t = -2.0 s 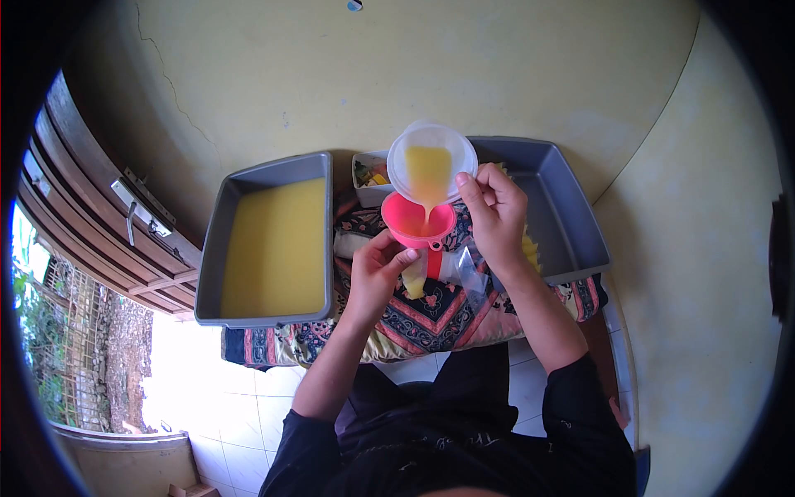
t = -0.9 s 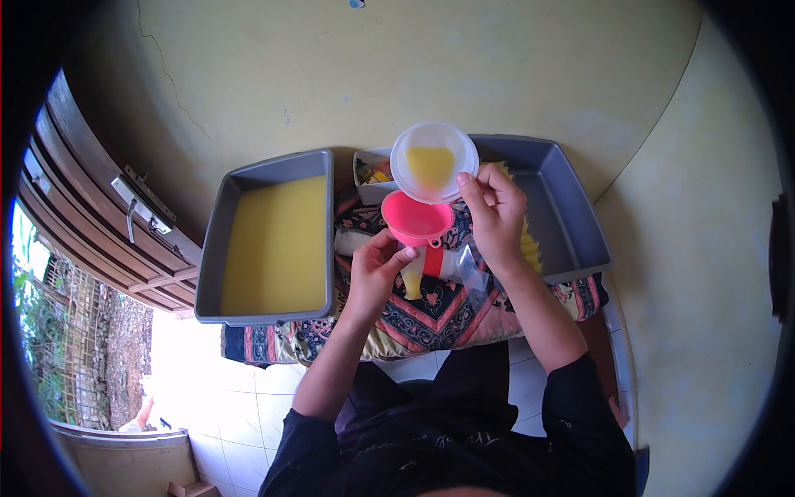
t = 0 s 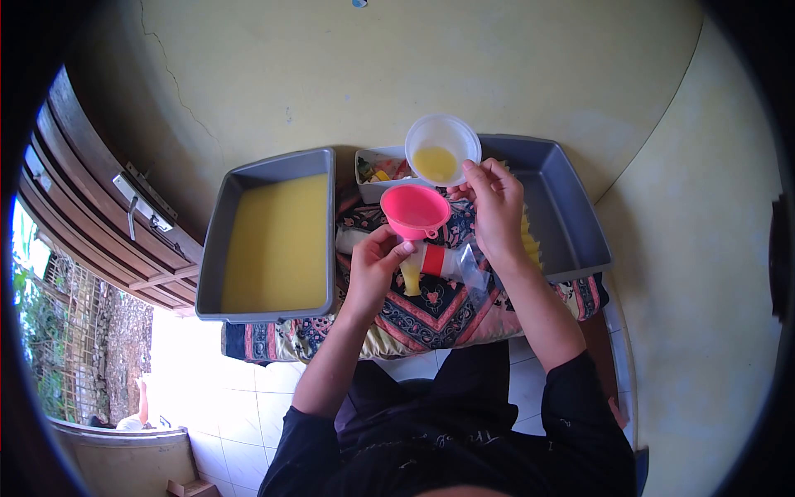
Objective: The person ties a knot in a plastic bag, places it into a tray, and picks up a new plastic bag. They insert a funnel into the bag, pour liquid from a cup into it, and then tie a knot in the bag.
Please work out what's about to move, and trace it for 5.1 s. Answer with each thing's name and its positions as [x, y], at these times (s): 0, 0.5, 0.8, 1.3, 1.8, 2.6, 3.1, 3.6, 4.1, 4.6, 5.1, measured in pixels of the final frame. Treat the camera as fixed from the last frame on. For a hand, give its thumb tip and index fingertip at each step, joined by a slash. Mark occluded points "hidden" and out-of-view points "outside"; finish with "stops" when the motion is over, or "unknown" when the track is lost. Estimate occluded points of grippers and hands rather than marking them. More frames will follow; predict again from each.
translucent plastic cup: [442, 150] [431, 203] [423, 217] stops
pink funnel: [415, 212] [375, 203] [373, 200] [410, 205] [433, 192] [422, 208] stops
narrow plastic bag of yellow liquid: [410, 272] [386, 260] [386, 259] [404, 262] [406, 265] [405, 260] [415, 256] [426, 284] [432, 253] [441, 260] [444, 261]
left hand: [414, 240]/[414, 228] [380, 228]/[381, 219] [380, 226]/[378, 214] [409, 233]/[408, 220] [398, 225]/[399, 223] [407, 232]/[407, 227] [393, 226]/[417, 228] [415, 260]/[445, 261] [418, 230]/[431, 224] [431, 246]/[440, 249] [433, 247]/[442, 250]
right hand: [468, 160]/[468, 179] [443, 202]/[444, 213] [435, 215]/[438, 227] [430, 220]/[442, 197] [456, 199]/[458, 194] [408, 242]/[411, 224] [419, 221]/[420, 218] [427, 239]/[426, 241] [439, 196]/[439, 197] [436, 211]/[440, 211] [435, 215]/[439, 215]

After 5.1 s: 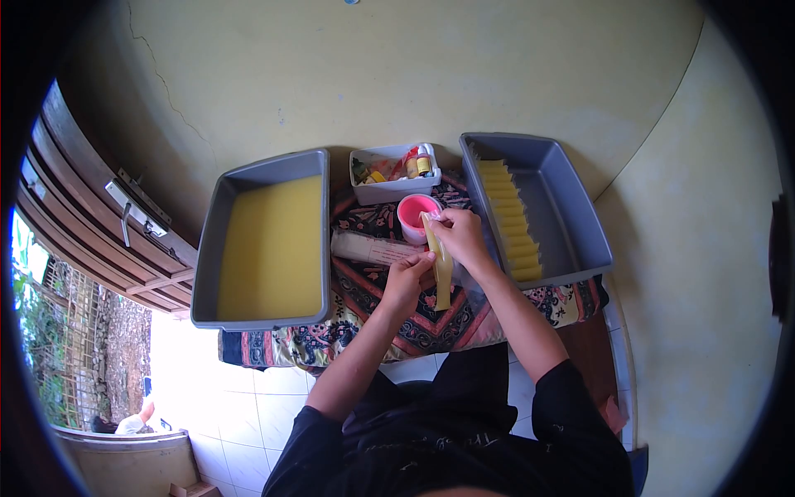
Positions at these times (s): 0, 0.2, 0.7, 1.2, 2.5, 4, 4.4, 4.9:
narrow plastic bag of yellow liquid: [441, 265] [441, 264] [429, 259] [434, 312] [409, 294] [403, 301] stops
left hand: [430, 252]/[440, 254] [430, 252]/[439, 254] [421, 241]/[421, 232] [412, 289]/[447, 275] [418, 273]/[423, 280] [418, 288]/[409, 296] [419, 298]/[418, 290] [421, 295]/[419, 290]
right hand: [432, 218]/[436, 217] [432, 219]/[438, 219] [440, 231]/[441, 226] [435, 271]/[436, 270] [438, 257]/[416, 249] [445, 264]/[450, 269] [442, 267]/[440, 282] [422, 282]/[430, 284]

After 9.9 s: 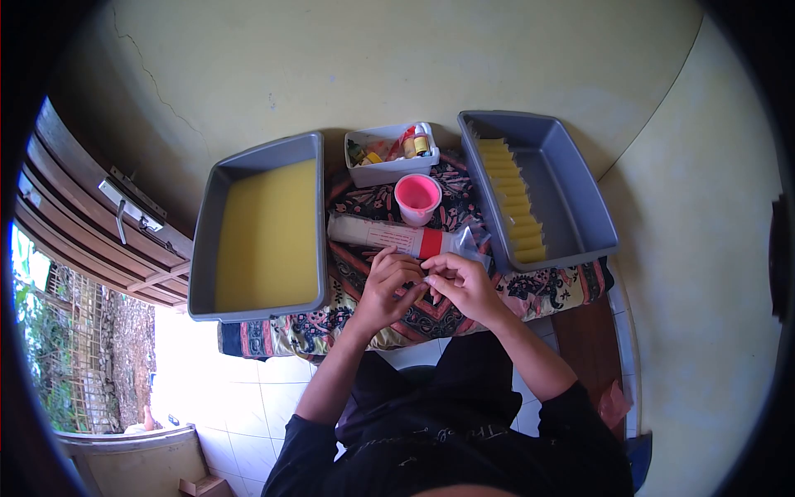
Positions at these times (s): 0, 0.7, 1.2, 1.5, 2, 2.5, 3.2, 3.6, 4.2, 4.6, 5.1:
narrow plastic bag of yellow liquid: [412, 286] [425, 280] [423, 279] [417, 282] [414, 277] [427, 302] [416, 274] [419, 276] [422, 279] [423, 276] [416, 275]
left hand: [423, 284]/[418, 277] [446, 281]/[429, 269] [440, 283]/[425, 269] [437, 286]/[427, 272] [425, 281]/[414, 269] [425, 286]/[409, 274] [418, 274]/[417, 260] [422, 276]/[422, 266] [431, 274]/[423, 263] [430, 273]/[427, 266] [422, 273]/[420, 262]
right hand: [429, 276]/[425, 269] [441, 251]/[441, 260] [441, 258]/[442, 263] [451, 253]/[452, 261] [441, 258]/[443, 266] [434, 258]/[439, 267] [429, 256]/[432, 266] [432, 253]/[436, 262] [428, 248]/[432, 256] stops

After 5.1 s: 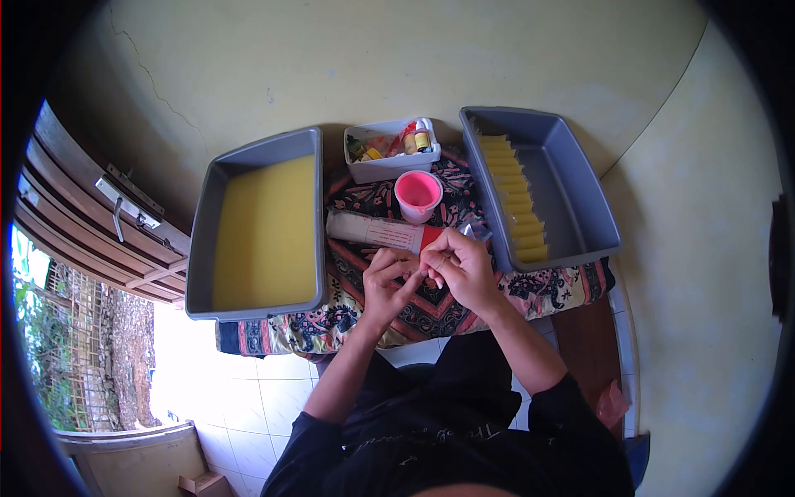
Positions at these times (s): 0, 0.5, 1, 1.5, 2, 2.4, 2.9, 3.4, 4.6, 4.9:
narrow plastic bag of yellow liquid: [416, 275] [412, 261] [430, 253] [491, 234] [547, 234] [541, 239] [539, 247] [535, 253] stops
left hand: [422, 272]/[420, 261] [386, 255]/[389, 254] [392, 256]/[392, 250] [455, 245]/[450, 237] [529, 238]/[531, 227] [524, 241]/[530, 234] [520, 242]/[527, 243] [520, 245]/[519, 253] [530, 247]/[508, 252] [528, 248]/[506, 253]
right hand: [426, 248]/[431, 254] [439, 259]/[442, 238] [470, 248]/[465, 237] [529, 222]/[524, 216] [570, 228]/[567, 222] [566, 232]/[563, 226] [560, 240]/[558, 238] [554, 244]/[557, 250] stops

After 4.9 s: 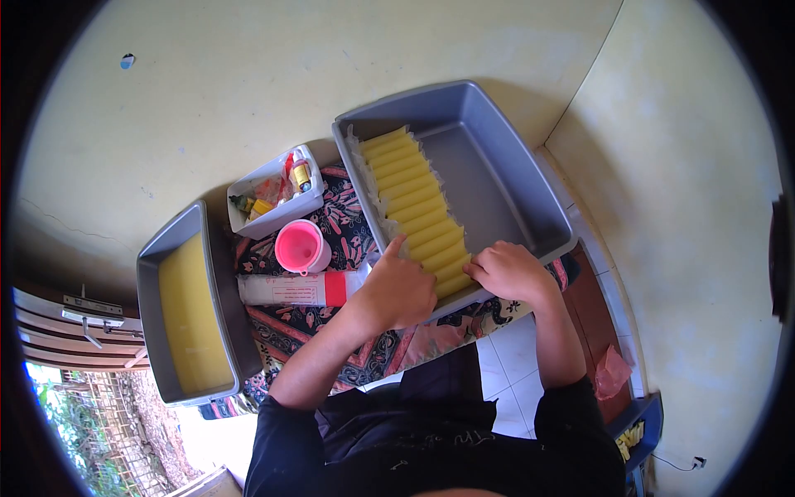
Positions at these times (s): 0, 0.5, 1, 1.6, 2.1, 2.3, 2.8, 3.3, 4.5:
empty clear plastic bag: hidden hidden hidden hidden hidden hidden [351, 294] [328, 322] [289, 348]
left hand: [431, 287]/[409, 294] [436, 292]/[428, 292] [369, 307]/[371, 296] [364, 329]/[363, 312] [361, 330]/[359, 312] [341, 333]/[338, 315] [350, 315]/[348, 286] [312, 297]/[316, 277] [263, 321]/[271, 312]
right hand: [470, 264]/[487, 273] [469, 263]/[483, 262] [471, 253]/[478, 248] [463, 256]/[465, 241] [446, 256]/[445, 238] [395, 303]/[397, 296] [366, 298]/[364, 278] [334, 313]/[327, 309] [280, 320]/[279, 304]

